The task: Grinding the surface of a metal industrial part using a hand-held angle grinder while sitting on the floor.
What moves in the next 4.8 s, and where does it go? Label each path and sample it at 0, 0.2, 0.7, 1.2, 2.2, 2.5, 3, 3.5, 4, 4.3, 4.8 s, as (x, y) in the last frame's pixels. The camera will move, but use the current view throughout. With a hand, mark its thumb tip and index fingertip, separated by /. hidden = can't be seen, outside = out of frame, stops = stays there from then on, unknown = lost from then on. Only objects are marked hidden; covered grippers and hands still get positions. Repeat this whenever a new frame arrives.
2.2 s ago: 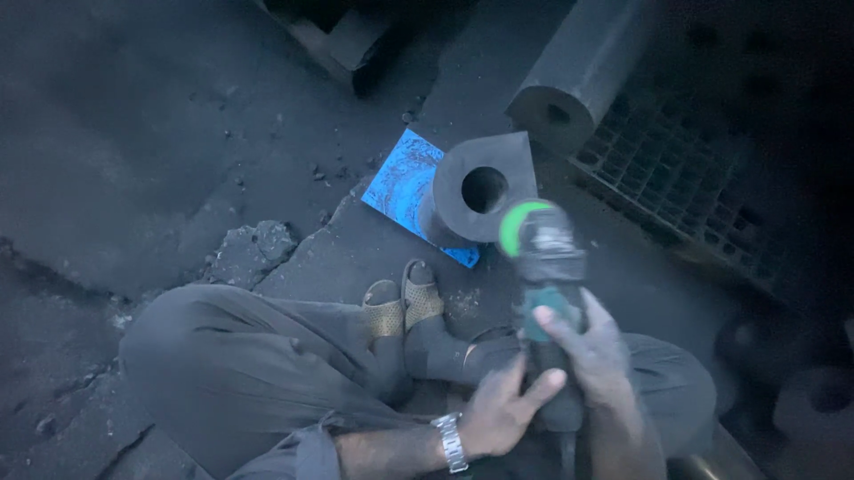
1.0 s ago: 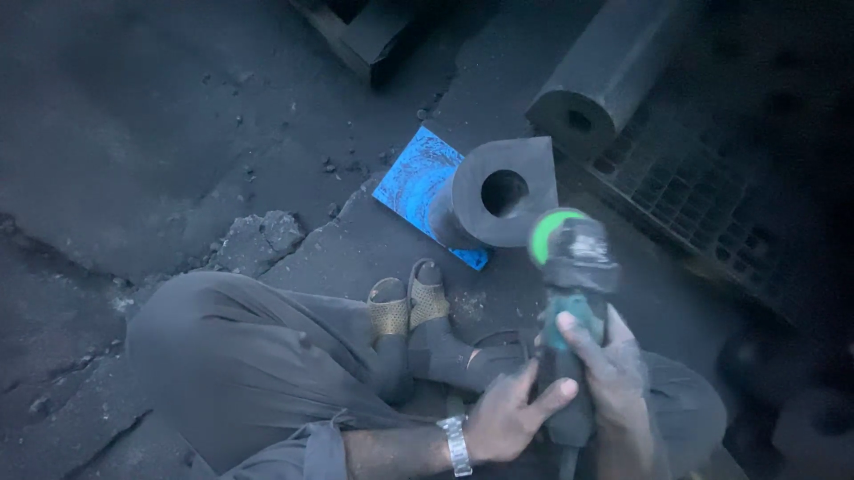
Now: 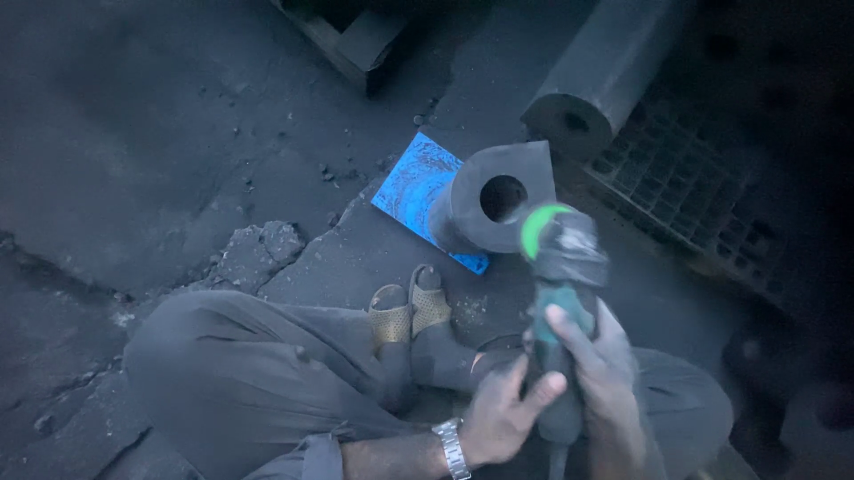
angle grinder with green disc: (563, 307) (543, 306) (554, 314) (575, 317) (647, 358) (638, 362) (608, 304) (551, 309) (544, 296) (580, 313) (583, 317)
dark D-shaped block with bore: (494, 200) (494, 200) (494, 200) (494, 200) (506, 209) (505, 209) (498, 217) (491, 215) stops
left hand: (551, 375)/(548, 354) (553, 386)/(547, 368) (549, 388)/(544, 362) (557, 378)/(545, 365) (572, 265)/(517, 215) (553, 259)/(520, 209) (492, 293)/(459, 230) (560, 386)/(557, 362) (551, 370)/(551, 350) (576, 391)/(559, 389) (587, 396)/(571, 386)
right hand: (545, 312)/(547, 296) (535, 314)/(539, 298) (542, 317)/(541, 305) (564, 318)/(557, 307) (659, 356)/(634, 335) (649, 360)/(622, 336) (597, 295)/(590, 285) (535, 307)/(541, 292) (536, 294)/(540, 279) (567, 304)/(567, 293) (568, 311)/(570, 300)

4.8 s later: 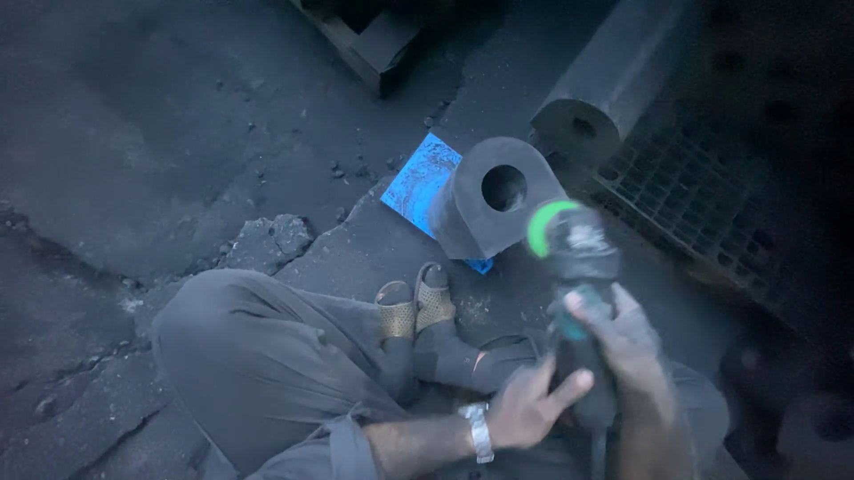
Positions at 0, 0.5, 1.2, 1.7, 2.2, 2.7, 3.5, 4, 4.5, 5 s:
angle grinder with green disc: (580, 304) (573, 302) (559, 321) (551, 317) (624, 356) (614, 344) (604, 332) (602, 339) (583, 331) (452, 286)
dark D-shaped block with bore: (494, 200) (494, 200) (494, 200) (494, 200) (507, 204) (477, 186) (426, 203) (462, 206) (478, 201) (497, 191)
left hand: (583, 377)/(567, 371) (579, 382)/(569, 379) (554, 383)/(553, 369) (548, 377)/(546, 370) (515, 266)/(502, 208) (475, 225)/(467, 181) (511, 236)/(508, 226) (423, 161)/(396, 146) (411, 171)/(408, 186) (375, 198)/(370, 201)
right hand: (566, 297)/(569, 289) (555, 299)/(564, 289) (541, 301)/(545, 300) (545, 306)/(542, 302) (650, 347)/(614, 342) (635, 332)/(604, 325) (625, 328)/(593, 323) (618, 332)/(594, 320) (583, 331)/(570, 315) (436, 290)/(446, 275)

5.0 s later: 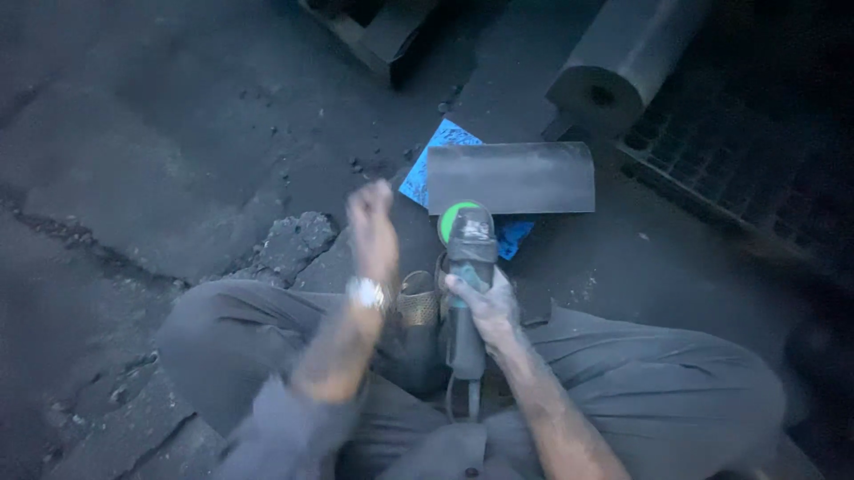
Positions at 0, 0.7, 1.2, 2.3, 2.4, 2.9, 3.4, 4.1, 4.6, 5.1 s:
angle grinder with green disc: (468, 277) (432, 274) (502, 282) (542, 274) (556, 275) (497, 264) (598, 265) (583, 263) (564, 262) (628, 269)
left hand: (384, 193)/(382, 196) (418, 311)/(426, 309) (475, 318)/(471, 313) (521, 306)/(509, 302) (534, 305)/(520, 298) (485, 302)/(477, 295) (573, 293)/(559, 284) (565, 290)/(549, 284) (554, 293)/(537, 285) (609, 289)/(585, 280)
right hand: (450, 283)/(462, 267) (413, 289)/(425, 271) (479, 289)/(487, 280) (524, 280)/(527, 274) (539, 279)/(542, 272) (481, 274)/(492, 261) (580, 265)/(585, 258) (564, 265)/(572, 258) (551, 266)/(556, 258) (615, 261)/(616, 258)

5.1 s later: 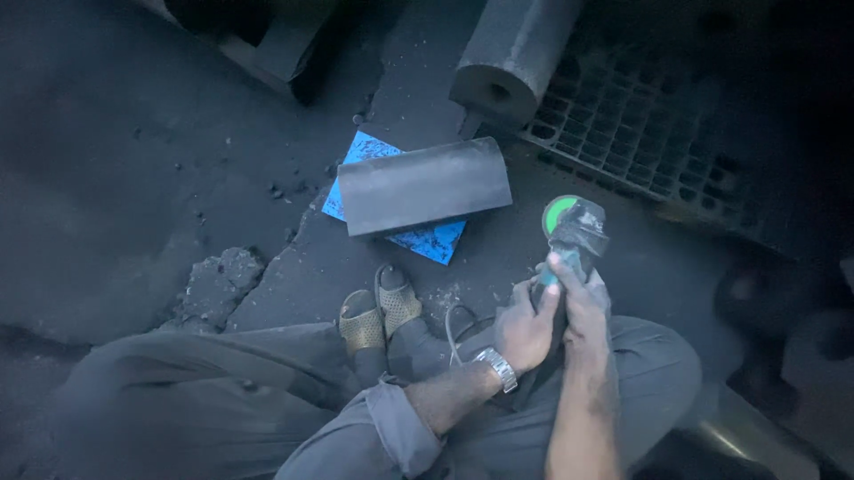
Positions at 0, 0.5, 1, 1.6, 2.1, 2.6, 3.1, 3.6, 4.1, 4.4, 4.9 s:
angle grinder with green disc: (566, 264) (518, 264) (532, 267) (379, 290) (369, 289) (440, 277) (604, 295) (572, 305) (568, 294) (626, 286) (843, 271)
left hand: (550, 288)/(530, 280) (509, 296)/(494, 289) (521, 292)/(501, 286) (388, 336)/(387, 329) (387, 346)/(377, 324) (443, 321)/(427, 307) (558, 365)/(536, 314) (522, 386)/(534, 342) (544, 364)/(512, 333) (542, 315)/(554, 331) (352, 286)/(365, 292)
right hand: (552, 260)/(554, 255) (503, 270)/(512, 261) (519, 264)/(523, 258) (363, 316)/(377, 292) (352, 312)/(365, 288) (427, 291)/(434, 276) (612, 276)/(597, 269) (583, 286)/(560, 276) (583, 290)/(557, 278) (667, 308)/(604, 257) (779, 269)/(818, 274)

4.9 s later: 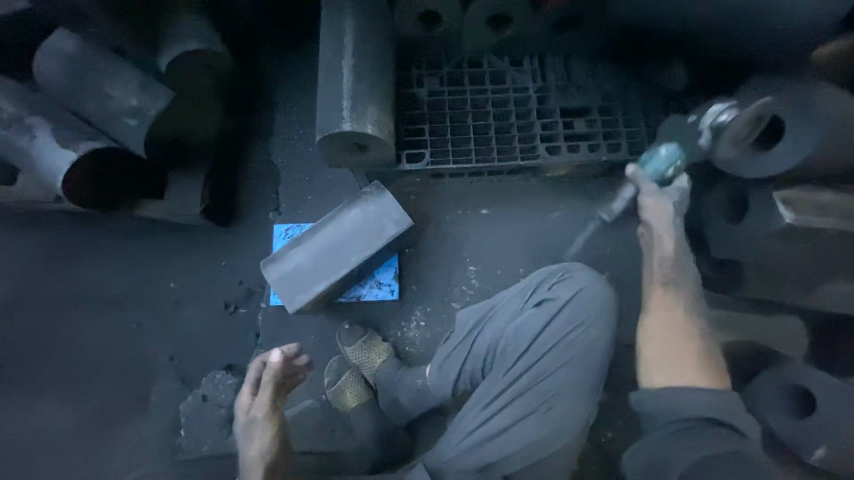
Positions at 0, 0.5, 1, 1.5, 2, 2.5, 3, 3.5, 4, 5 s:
angle grinder with green disc: (667, 157) (637, 251) (607, 246) stops
dark D-shaped block with bore: (338, 248) (338, 248) (341, 241) (345, 238) (363, 256) (344, 234) outside outside outside hidden
left hand: (272, 351)/(295, 351) (311, 291)/(319, 300) (304, 275)/(276, 263) (287, 267)/(255, 270) (272, 252)/(287, 281) (229, 227)/(233, 247) outside/(41, 29) (342, 283)/(324, 276) (350, 278)/(345, 273) (360, 299)/(358, 296)
right hand: (627, 177)/(665, 167) (568, 248)/(578, 240) (594, 230)/(621, 225) (387, 206)/(415, 193) (408, 224)/(433, 233) unknown

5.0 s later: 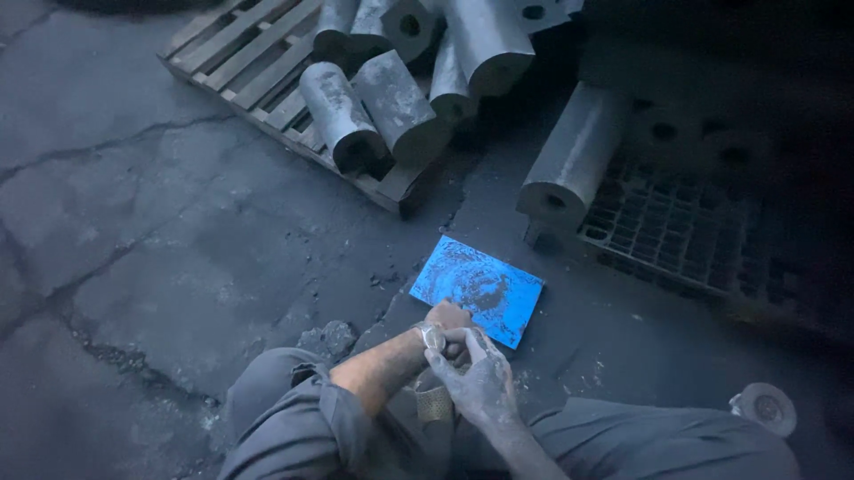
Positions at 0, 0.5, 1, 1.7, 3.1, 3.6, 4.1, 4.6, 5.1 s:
dark D-shaped block with bore: hidden outside outside outside outside outside outside (567, 300) (482, 288)
left hand: (466, 337)/(464, 334) (577, 414)/(570, 376) outside outside outside outside (702, 465)/(700, 467) (468, 321)/(475, 325) (472, 319)/(470, 303)
right hand: (429, 355)/(448, 340) (654, 479)/(688, 469) outside outside outside outside unknown

